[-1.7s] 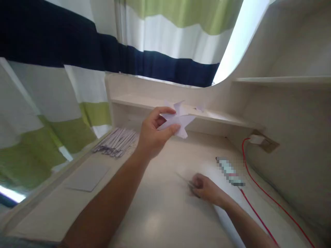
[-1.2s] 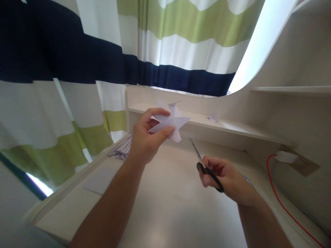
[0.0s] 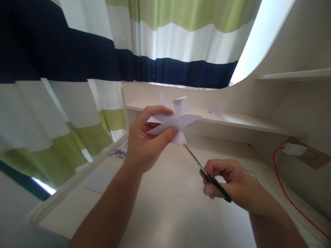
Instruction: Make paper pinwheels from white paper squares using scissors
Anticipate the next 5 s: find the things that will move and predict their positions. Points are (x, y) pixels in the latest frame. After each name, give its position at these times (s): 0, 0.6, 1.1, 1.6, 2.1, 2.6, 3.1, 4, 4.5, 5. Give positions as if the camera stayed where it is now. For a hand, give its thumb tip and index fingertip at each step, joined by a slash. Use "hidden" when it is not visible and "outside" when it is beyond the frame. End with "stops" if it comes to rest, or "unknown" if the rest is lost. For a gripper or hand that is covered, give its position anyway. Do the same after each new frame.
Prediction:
white cut paper pinwheel: (176, 120) (177, 120) (176, 120) (176, 120) (177, 120) (177, 119) (180, 121) (195, 136) (203, 157) (199, 148)
black-handled scissors: (206, 175) (207, 175) (207, 174) (207, 174) (207, 173) (207, 173) (222, 152) (207, 184) (207, 207) (201, 205)
left hand: (180, 130)/(170, 116) (180, 133)/(171, 114) (183, 135)/(172, 113) (182, 135)/(172, 113) (185, 135)/(173, 114) (185, 134)/(173, 114) (179, 131)/(173, 117) (192, 138)/(190, 131) (198, 151)/(199, 148) (190, 142)/(191, 141)
right hand: (199, 191)/(207, 189) (199, 191)/(209, 190) (200, 188)/(210, 188) (199, 188)/(210, 188) (199, 188)/(211, 187) (199, 187)/(212, 186) (212, 164)/(219, 167) (208, 188)/(212, 191) (211, 215)/(215, 211) (213, 165)/(215, 166)

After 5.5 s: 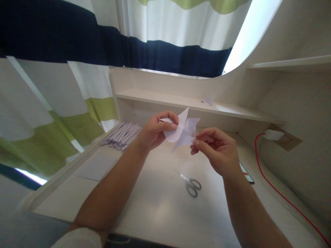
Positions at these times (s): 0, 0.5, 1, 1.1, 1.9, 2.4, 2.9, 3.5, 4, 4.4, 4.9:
white cut paper pinwheel: (183, 131) (189, 122) (191, 122) (191, 122) (193, 122) (193, 122) (194, 123) (193, 124) (188, 120) (175, 110) (163, 101)
black-handled scissors: (190, 184) (190, 184) (190, 184) (190, 184) (190, 184) (190, 184) (190, 184) (190, 184) (191, 184) (190, 165) (195, 150)
left hand: (178, 127)/(177, 123) (189, 138)/(190, 134) (192, 128)/(185, 136) (193, 128)/(186, 136) (202, 138)/(191, 141) (200, 136)/(191, 141) (198, 136)/(192, 140) (197, 133)/(191, 140) (192, 128)/(187, 131) (179, 117)/(176, 120) (167, 111)/(165, 111)
right hand: (194, 144)/(198, 139) (196, 132)/(197, 130) (201, 142)/(199, 136) (203, 143)/(201, 136) (203, 144)/(202, 140) (203, 145)/(204, 140) (203, 144)/(205, 141) (200, 149)/(204, 150) (197, 191)/(200, 191) (186, 176)/(190, 173) (188, 168)/(195, 163)

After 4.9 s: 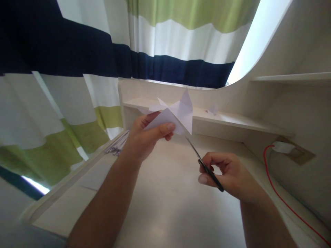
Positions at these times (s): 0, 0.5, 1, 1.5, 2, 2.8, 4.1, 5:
white cut paper pinwheel: (172, 116) (180, 121) (180, 122) (181, 122) (181, 122) (181, 122) (178, 120) (199, 138)
black-handled scissors: (203, 165) (208, 169) (207, 169) (208, 169) (208, 169) (207, 169) (211, 159) (242, 147)
left hand: (176, 125)/(174, 125) (183, 132)/(181, 130) (183, 133)/(181, 130) (183, 134)/(182, 131) (183, 135)/(181, 134) (183, 136)/(181, 136) (179, 132)/(177, 134) (205, 145)/(202, 139)
right hand: (196, 183)/(204, 178) (200, 187)/(209, 182) (198, 186)/(207, 181) (198, 184)/(209, 182) (198, 184)/(209, 182) (198, 182)/(209, 183) (201, 170)/(208, 170) (208, 153)/(219, 151)

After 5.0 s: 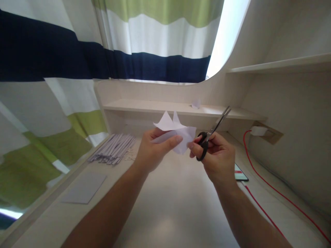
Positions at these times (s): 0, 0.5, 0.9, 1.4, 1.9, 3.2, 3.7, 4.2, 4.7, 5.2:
white cut paper pinwheel: (176, 133) (175, 138) (161, 129) (165, 135) (167, 137) (183, 128) (184, 129) (185, 129) (184, 128) (178, 130)
black-handled scissors: (209, 136) (219, 138) (190, 164) (183, 190) stops
left hand: (182, 138)/(180, 133) (177, 144)/(178, 140) (162, 134)/(164, 130) (166, 139)/(167, 136) (165, 142)/(167, 141) (184, 139)/(181, 143) (183, 140)/(179, 142) (185, 141)/(179, 143) (185, 139)/(180, 140) (183, 145)/(177, 144)
right hand: (186, 146)/(196, 142) (194, 150)/(204, 143) (192, 172)/(196, 174) (190, 197)/(193, 193) (177, 157)/(175, 155) (188, 149)/(186, 146) (187, 152)/(187, 150) (188, 151)/(189, 150) (188, 148)/(192, 146) (189, 150)/(189, 148)

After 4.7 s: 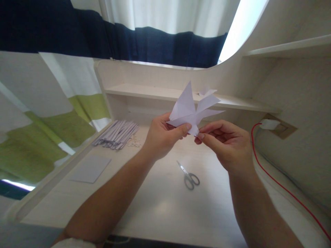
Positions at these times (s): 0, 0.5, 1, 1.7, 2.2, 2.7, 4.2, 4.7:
white cut paper pinwheel: (193, 114) (186, 116) (186, 115) (184, 115) (181, 115) (165, 101) stops
black-handled scissors: (188, 177) (188, 177) (188, 177) (188, 177) (188, 178) (189, 168) (208, 147) (209, 146)
left hand: (194, 126)/(188, 127) (191, 132)/(184, 132) (192, 130)/(186, 130) (190, 128)/(184, 129) (188, 128)/(183, 127) (173, 115)/(170, 114) (177, 118)/(171, 117) (177, 118)/(171, 118)
right hand: (197, 135)/(202, 133) (197, 138)/(198, 135) (197, 136)/(200, 133) (195, 140)/(200, 139) (194, 183)/(197, 184) (188, 174)/(190, 169) (200, 159)/(215, 157) (200, 159)/(216, 158)

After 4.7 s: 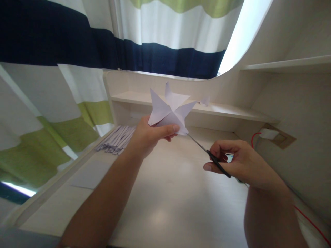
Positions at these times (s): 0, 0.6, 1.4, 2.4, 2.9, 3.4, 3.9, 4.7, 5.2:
white cut paper pinwheel: (172, 112) (172, 113) (172, 113) (169, 112) (171, 117) (180, 128) (183, 133) (188, 148) (195, 134)
black-handled scissors: (210, 155) (210, 155) (211, 155) (212, 153) (200, 149) (185, 176) (183, 180) (184, 183) (184, 183)
left hand: (180, 128)/(175, 127) (180, 128)/(175, 127) (182, 128)/(174, 128) (179, 126)/(173, 125) (175, 128)/(173, 125) (182, 139)/(179, 138) (183, 144)/(180, 143) (184, 159)/(182, 156) (186, 150)/(192, 134)
right hand: (202, 167)/(217, 166) (202, 167)/(217, 167) (204, 167)/(220, 166) (204, 164)/(218, 163) (193, 154)/(202, 155) (185, 181)/(189, 178) (188, 187)/(190, 186) (195, 145)/(191, 140) (202, 132)/(200, 131)

